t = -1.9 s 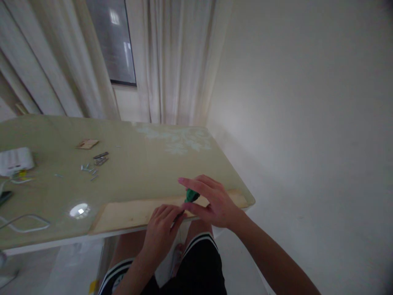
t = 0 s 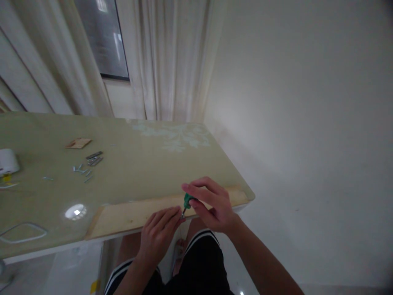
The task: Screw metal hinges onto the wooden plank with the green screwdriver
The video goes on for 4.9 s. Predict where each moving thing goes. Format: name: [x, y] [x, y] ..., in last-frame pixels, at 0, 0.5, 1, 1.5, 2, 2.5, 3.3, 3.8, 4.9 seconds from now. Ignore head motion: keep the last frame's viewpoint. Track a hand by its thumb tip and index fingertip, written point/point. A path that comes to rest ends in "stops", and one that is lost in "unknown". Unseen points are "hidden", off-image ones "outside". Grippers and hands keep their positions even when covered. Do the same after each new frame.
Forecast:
green screwdriver: [188, 202] [194, 199] [194, 190] [188, 191] [189, 201] [189, 195] [188, 198] [187, 200] [183, 212]
left hand: [180, 219]/[184, 213] [180, 218]/[184, 212] [179, 219]/[183, 212] [184, 211]/[184, 211] [185, 213]/[187, 207] [184, 215]/[186, 206] stops
right hand: [193, 203]/[184, 186] [186, 202]/[194, 193] [184, 201]/[200, 185] [185, 202]/[187, 183] [183, 199]/[192, 182] [187, 202]/[188, 184] [188, 202]/[188, 186] [183, 199]/[195, 183] [187, 212]/[186, 217]

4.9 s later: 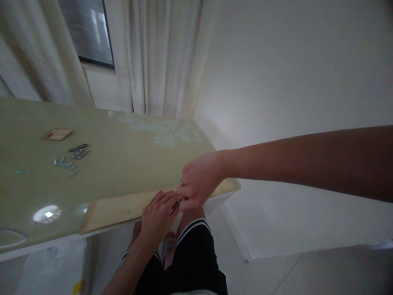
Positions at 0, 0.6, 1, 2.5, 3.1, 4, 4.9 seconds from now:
green screwdriver: [182, 198] [188, 188] [181, 198] [193, 188] [184, 191] [185, 193] [184, 195]
right hand: [187, 197]/[185, 202] [189, 191]/[191, 188] [190, 195]/[185, 198] [193, 194]/[190, 187] [187, 186]/[176, 188] [188, 190]/[185, 191] [188, 192]/[191, 193]

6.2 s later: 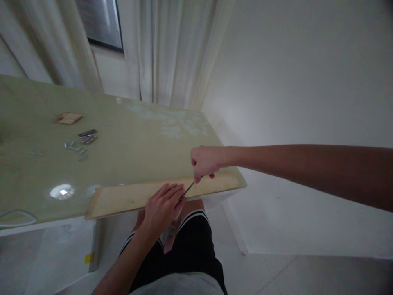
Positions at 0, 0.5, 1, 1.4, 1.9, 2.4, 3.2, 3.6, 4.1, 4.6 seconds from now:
green screwdriver: [195, 180] [189, 190] [192, 180] [201, 173] [190, 162] [192, 169] [192, 171] [188, 177] [194, 173] [197, 177]
left hand: [184, 197]/[185, 190] [185, 196]/[185, 191] [184, 197]/[185, 190] [184, 197]/[185, 190] [181, 199]/[180, 198] [178, 199]/[178, 200] [179, 199]/[179, 194] [176, 199]/[172, 206] [180, 199]/[179, 195] [180, 199]/[180, 192]
right hand: [196, 183]/[200, 177] [193, 181]/[191, 181] [185, 178]/[191, 174] [181, 171]/[181, 175] [174, 146]/[184, 167] [178, 157]/[177, 171] [181, 174]/[169, 176] [171, 168]/[174, 176] [191, 175]/[183, 173] [198, 179]/[186, 165]

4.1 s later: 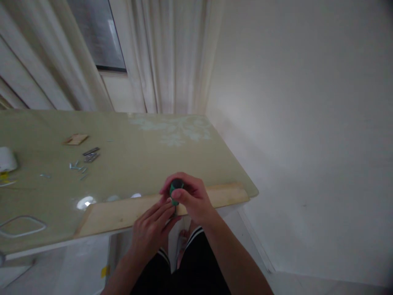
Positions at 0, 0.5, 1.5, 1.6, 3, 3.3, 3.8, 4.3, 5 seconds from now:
green screwdriver: [176, 191] [176, 197] [178, 195] [180, 197] [179, 199] [181, 195] [178, 201] [178, 196] [178, 201]
right hand: [169, 195]/[164, 192] [178, 199]/[163, 183] [177, 209]/[172, 183] [180, 205]/[175, 186] [175, 209]/[176, 189] [176, 206]/[182, 189] [176, 210]/[165, 195] [179, 203]/[168, 188] [175, 208]/[172, 190]

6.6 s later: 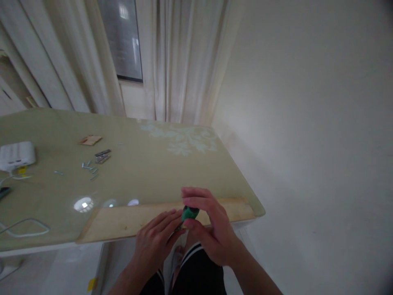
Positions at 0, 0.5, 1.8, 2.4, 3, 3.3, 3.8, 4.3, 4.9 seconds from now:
green screwdriver: [189, 215] [194, 209] [192, 209] [198, 207] [192, 211] [190, 211] [186, 211] [189, 205] [187, 213]
right hand: [190, 220]/[186, 202] [189, 213]/[190, 197] [192, 219]/[195, 202] [193, 213]/[208, 200] [190, 218]/[195, 201] [191, 220]/[193, 204] [191, 220]/[181, 197] [190, 214]/[187, 192] [189, 223]/[187, 203]

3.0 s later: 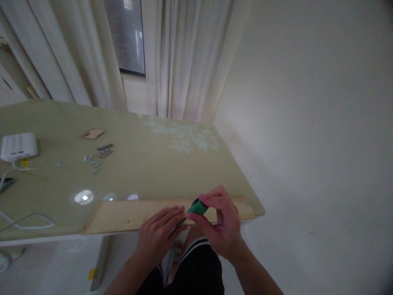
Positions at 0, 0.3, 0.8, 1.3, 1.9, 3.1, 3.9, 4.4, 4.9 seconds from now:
right hand: [194, 216]/[200, 200] [194, 218]/[198, 203] [195, 218]/[186, 195] [193, 212]/[192, 190] [193, 221]/[192, 201] [194, 220]/[192, 202] [194, 213]/[191, 191] [191, 212]/[196, 193] [191, 212]/[195, 199]

